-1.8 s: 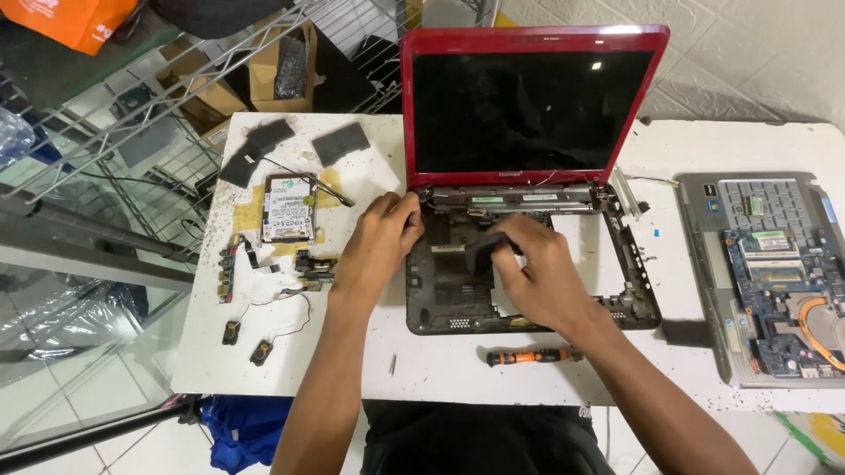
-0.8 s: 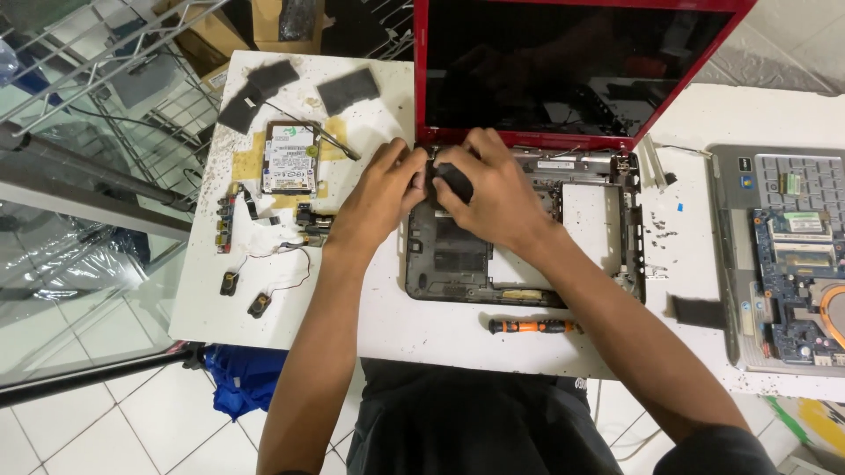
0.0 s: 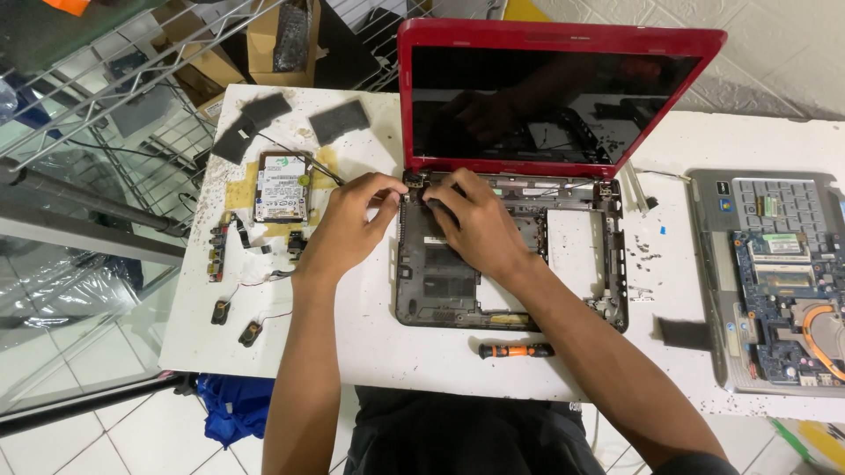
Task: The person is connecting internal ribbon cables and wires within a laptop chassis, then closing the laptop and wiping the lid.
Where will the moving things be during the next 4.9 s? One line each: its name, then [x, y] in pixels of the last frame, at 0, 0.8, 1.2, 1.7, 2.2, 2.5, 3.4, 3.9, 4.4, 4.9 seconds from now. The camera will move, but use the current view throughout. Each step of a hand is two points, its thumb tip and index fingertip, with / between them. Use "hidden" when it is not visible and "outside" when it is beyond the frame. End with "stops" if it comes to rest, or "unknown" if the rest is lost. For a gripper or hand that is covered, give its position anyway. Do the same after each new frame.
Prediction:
left hand: [396, 194]/[407, 192] [403, 201]/[412, 195] [406, 206]/[411, 204] [408, 214]/[403, 195] [409, 214]/[400, 192] [409, 213]/[400, 194] [407, 209]/[406, 185] [405, 204]/[403, 197] [401, 209]/[403, 199] [405, 217]/[400, 194]
right hand: [438, 208]/[425, 199] [431, 204]/[425, 193] [427, 202]/[420, 196] [421, 201]/[421, 193] [421, 198]/[420, 190] [421, 203]/[418, 196] stops

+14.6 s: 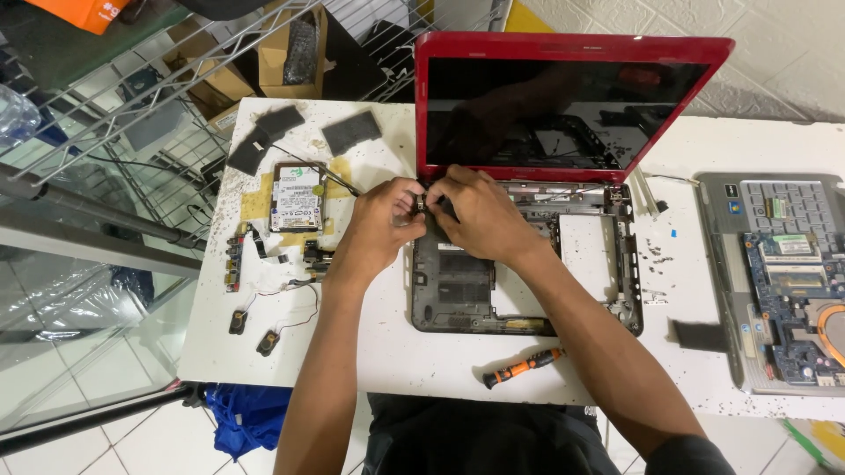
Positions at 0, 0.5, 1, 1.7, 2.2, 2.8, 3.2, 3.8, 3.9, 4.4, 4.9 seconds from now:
black foam pad: [446, 207] [444, 208] [443, 209] [445, 208] [447, 206] [462, 198] [453, 205] stops

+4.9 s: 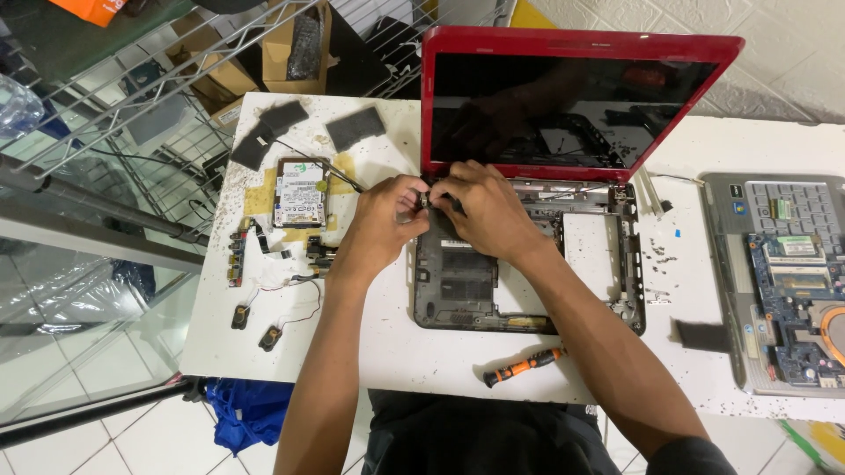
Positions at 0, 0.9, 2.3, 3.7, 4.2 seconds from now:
black foam pad: [454, 205] [477, 185] [488, 234] [472, 236] [473, 235]
thin laptop cable with connector: [425, 199] [433, 193] [443, 202] stops
right hand: [439, 203]/[442, 203] [450, 180]/[449, 177] [485, 231]/[485, 226] [463, 223]/[450, 214] [462, 223]/[451, 215]

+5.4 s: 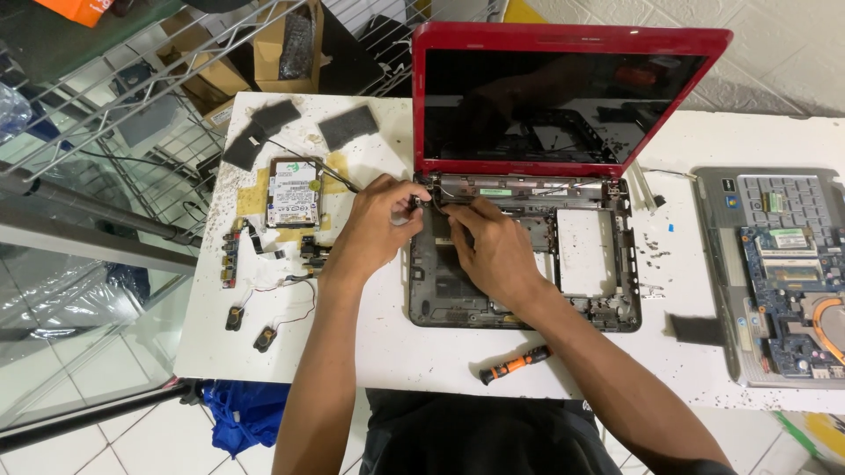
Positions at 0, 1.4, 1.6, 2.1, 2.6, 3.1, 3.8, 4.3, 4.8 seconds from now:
black foam pad: [466, 234] [472, 228] [487, 220] [496, 220] [507, 207] [502, 211] [490, 217] [482, 224] [481, 223]
right hand: [455, 221]/[443, 212] [453, 215]/[447, 208] [467, 207]/[462, 201] [474, 214]/[473, 205] [470, 196]/[467, 190] [469, 211]/[465, 202] [466, 216]/[472, 209] [468, 219]/[474, 209] [467, 215]/[480, 215]

